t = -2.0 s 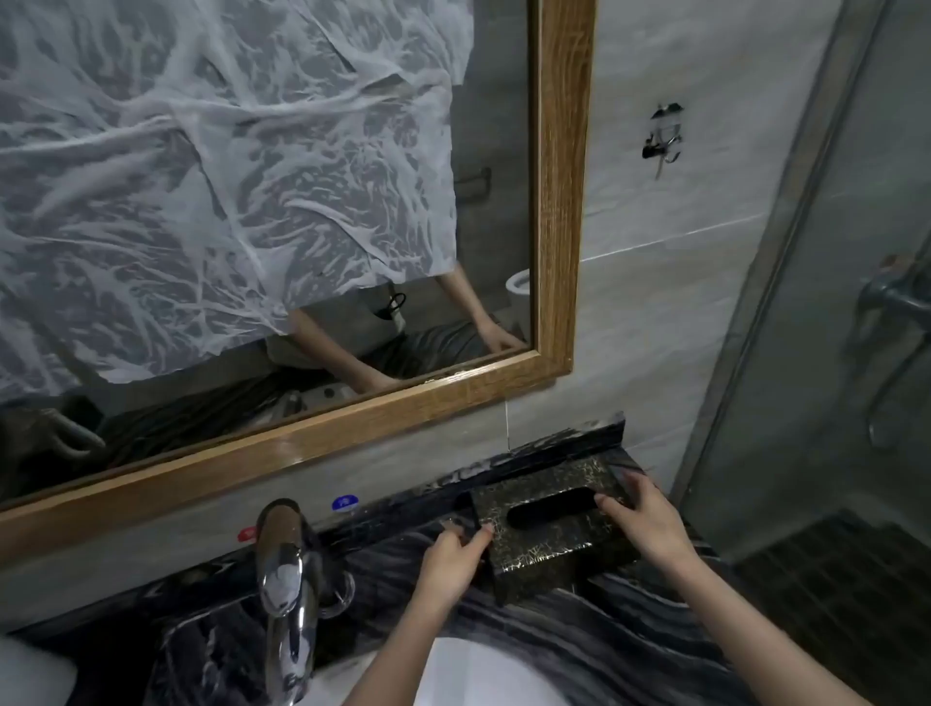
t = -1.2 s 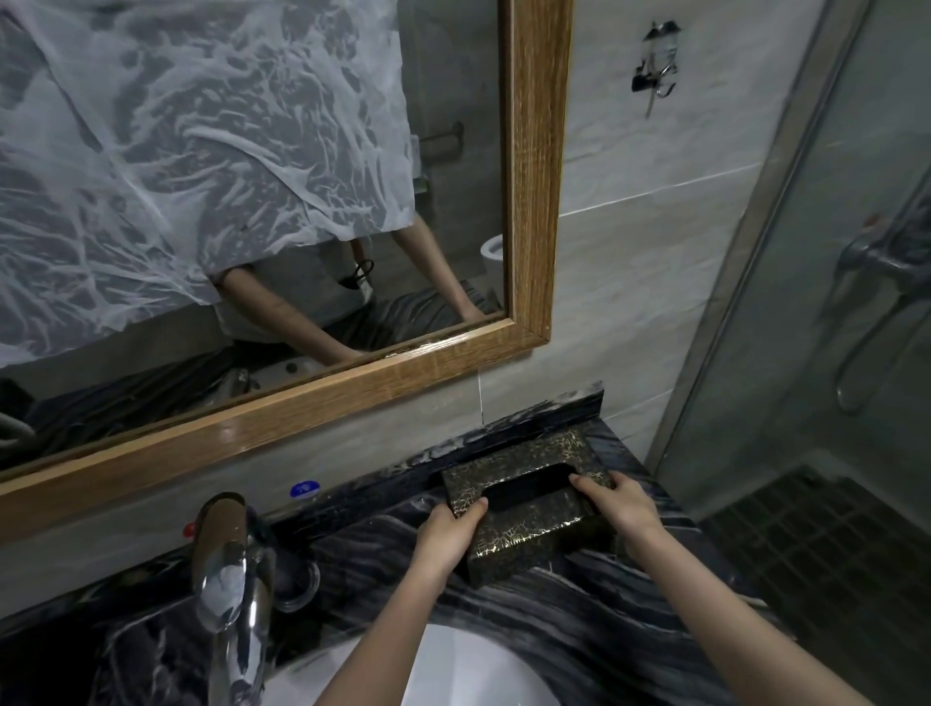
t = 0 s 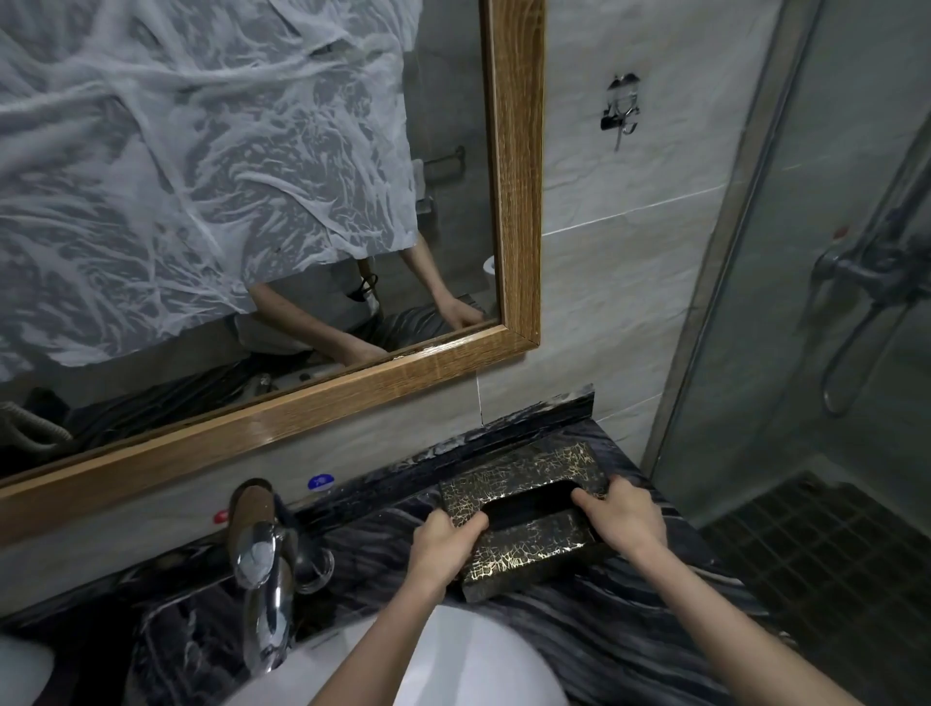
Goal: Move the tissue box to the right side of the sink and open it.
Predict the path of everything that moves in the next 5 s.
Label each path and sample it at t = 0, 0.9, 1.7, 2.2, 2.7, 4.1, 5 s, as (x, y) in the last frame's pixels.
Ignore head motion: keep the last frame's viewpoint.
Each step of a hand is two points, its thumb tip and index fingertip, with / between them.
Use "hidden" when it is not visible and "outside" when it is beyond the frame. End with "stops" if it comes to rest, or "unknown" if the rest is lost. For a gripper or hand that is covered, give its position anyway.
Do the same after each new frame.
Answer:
black and gold tissue box: (528, 518) (597, 629) outside outside outside outside outside
left hand: (487, 513)/(470, 533) (559, 641)/(515, 603) outside outside outside/(662, 681) outside/(701, 673) outside/(672, 682)
right hand: (574, 485)/(607, 495) (651, 581)/(688, 594) (668, 635)/(670, 606) (675, 639)/(682, 604) (750, 705)/(736, 661) outside (766, 705)/(743, 675)

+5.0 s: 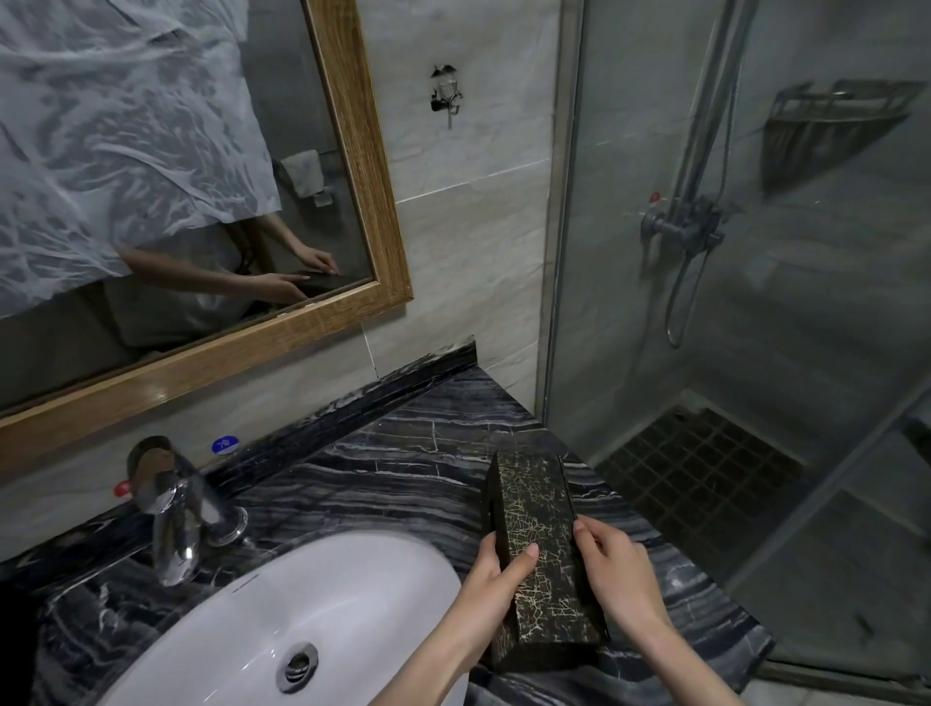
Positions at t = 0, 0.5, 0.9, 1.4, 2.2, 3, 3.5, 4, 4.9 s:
black and gold tissue box: (541, 560) (526, 557) (524, 555) (526, 558) (533, 561) (533, 546) (521, 552) (529, 562) (525, 563)
left hand: (542, 547)/(521, 529) (525, 555)/(514, 540) (520, 557)/(512, 555) (519, 558)/(510, 554) (511, 559)/(494, 549) (481, 539)/(483, 549) (461, 548)/(478, 555) (472, 563)/(494, 570) (447, 573)/(448, 574)
right hand: (576, 522)/(569, 512) (557, 523)/(544, 525) (556, 524)/(543, 552) (559, 522)/(554, 546) (631, 537)/(612, 550) (648, 506)/(626, 523) (643, 516)/(622, 526) (650, 535)/(635, 533) (617, 548)/(612, 537)

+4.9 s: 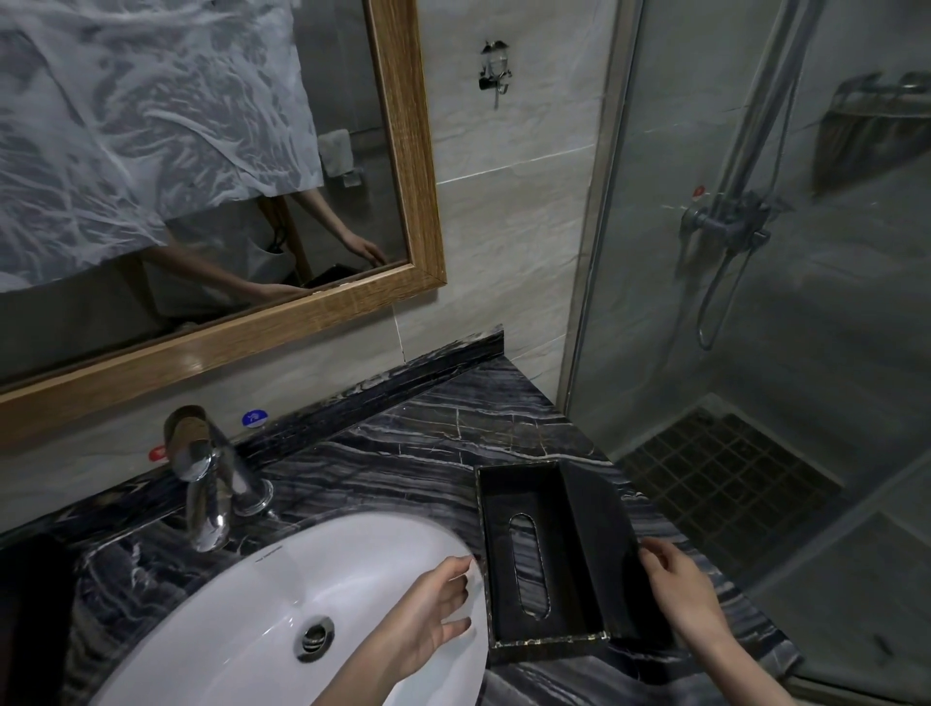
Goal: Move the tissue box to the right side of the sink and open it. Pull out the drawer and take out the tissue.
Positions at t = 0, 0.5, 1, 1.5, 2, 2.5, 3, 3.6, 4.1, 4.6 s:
black and gold tissue box: (550, 558) (514, 548) (514, 548) (514, 548) (514, 548) (514, 548) hidden hidden hidden hidden
left hand: (470, 561)/(468, 561) (424, 578)/(433, 572) (339, 613)/(350, 617) (263, 668)/(274, 666) outside outside outside outside outside outside
right hand: (643, 550)/(638, 538) (579, 515)/(565, 502) (496, 514)/(485, 511) (425, 547)/(419, 557) (340, 599)/(332, 613) (228, 659)/(228, 661) (101, 701)/(109, 678) outside outside outside

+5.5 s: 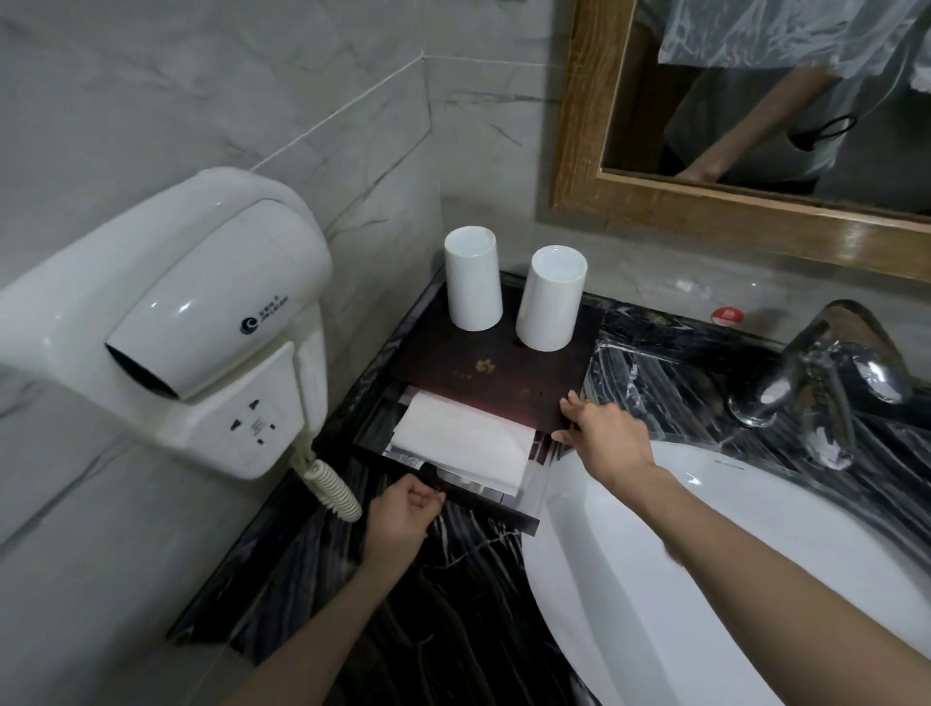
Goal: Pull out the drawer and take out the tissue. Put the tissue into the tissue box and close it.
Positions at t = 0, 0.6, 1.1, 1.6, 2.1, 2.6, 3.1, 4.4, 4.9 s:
stack of white tissues: (463, 441) (463, 441) (463, 441) (454, 467) (453, 464) (456, 463) (462, 452) (759, 484) outside
left hand: (441, 496)/(434, 503) (430, 527)/(421, 534) (408, 483)/(402, 506) (429, 441)/(398, 423) (427, 444)/(411, 434) (429, 448)/(414, 437) (432, 428)/(423, 408) (676, 413)/(673, 401) (849, 461)/(834, 465)
right hand: (556, 426)/(561, 392) (556, 427)/(562, 396) (543, 417)/(543, 396) (480, 454)/(493, 426) (476, 468)/(505, 422) (475, 470)/(507, 422) (475, 463)/(493, 437) (753, 505)/(751, 488) outside

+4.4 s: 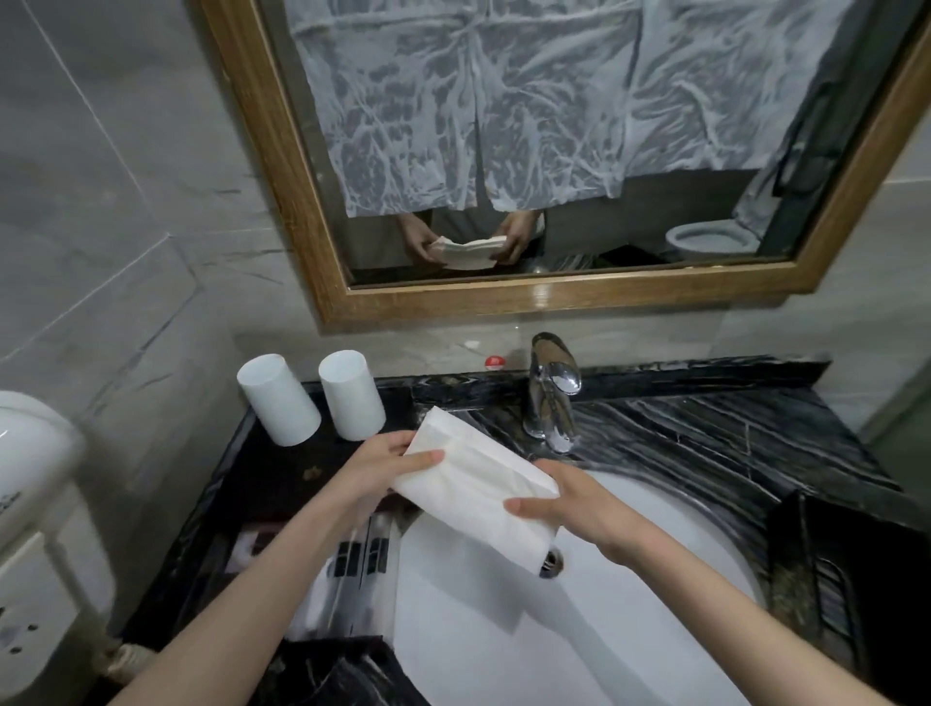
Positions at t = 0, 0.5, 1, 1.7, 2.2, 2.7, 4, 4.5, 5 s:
stack of white tissues: (477, 488) (596, 488) (696, 498) (816, 535) (894, 593) (901, 611) (856, 610) (860, 612) (875, 617)
left hand: (443, 456)/(445, 446) (552, 445)/(556, 450) (665, 453)/(652, 454) (805, 543)/(778, 495) (878, 586)/(855, 539) (894, 585)/(879, 563) (884, 583)/(865, 562) (891, 584)/(855, 580) (890, 576)/(876, 573)
right hand: (505, 503)/(510, 490) (632, 516)/(624, 492) (735, 533)/(721, 513) (853, 571)/(831, 547) (924, 571)/(889, 551) (930, 588)/(909, 578) (871, 604)/(872, 584) (881, 600)/(891, 577) (908, 580)/(921, 564)

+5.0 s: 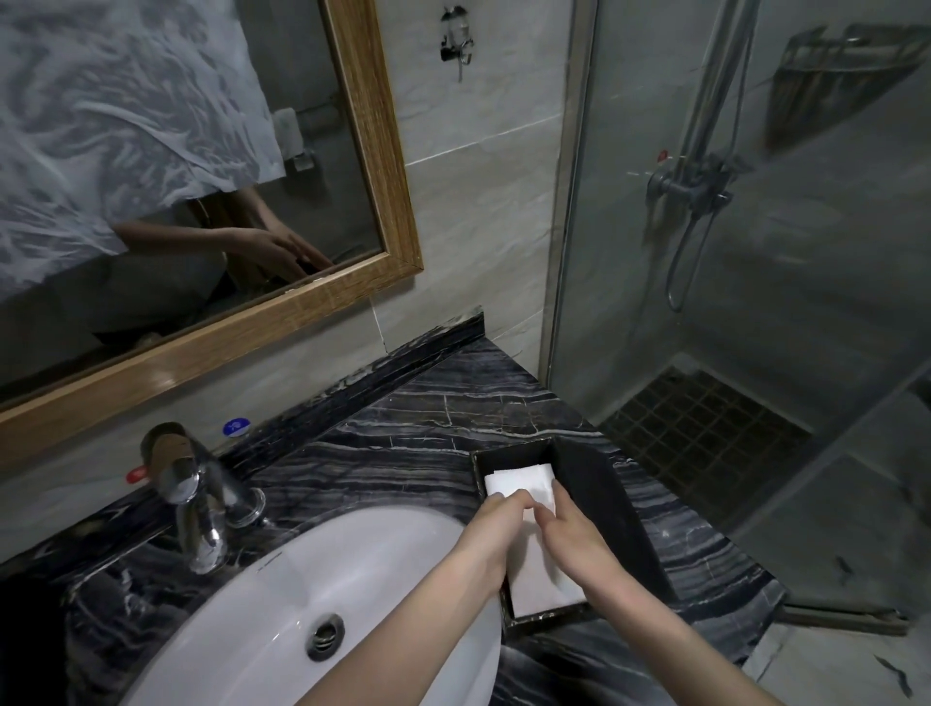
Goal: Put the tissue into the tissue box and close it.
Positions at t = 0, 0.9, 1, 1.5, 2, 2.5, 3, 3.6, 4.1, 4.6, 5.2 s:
left hand: (526, 505)/(523, 504) (339, 603)/(339, 576) (303, 628)/(303, 602) outside outside outside outside outside outside outside outside
right hand: (540, 498)/(553, 471) (404, 554)/(402, 522) (379, 567)/(378, 535) (256, 640)/(253, 612) outside/(96, 693) outside outside outside outside outside outside

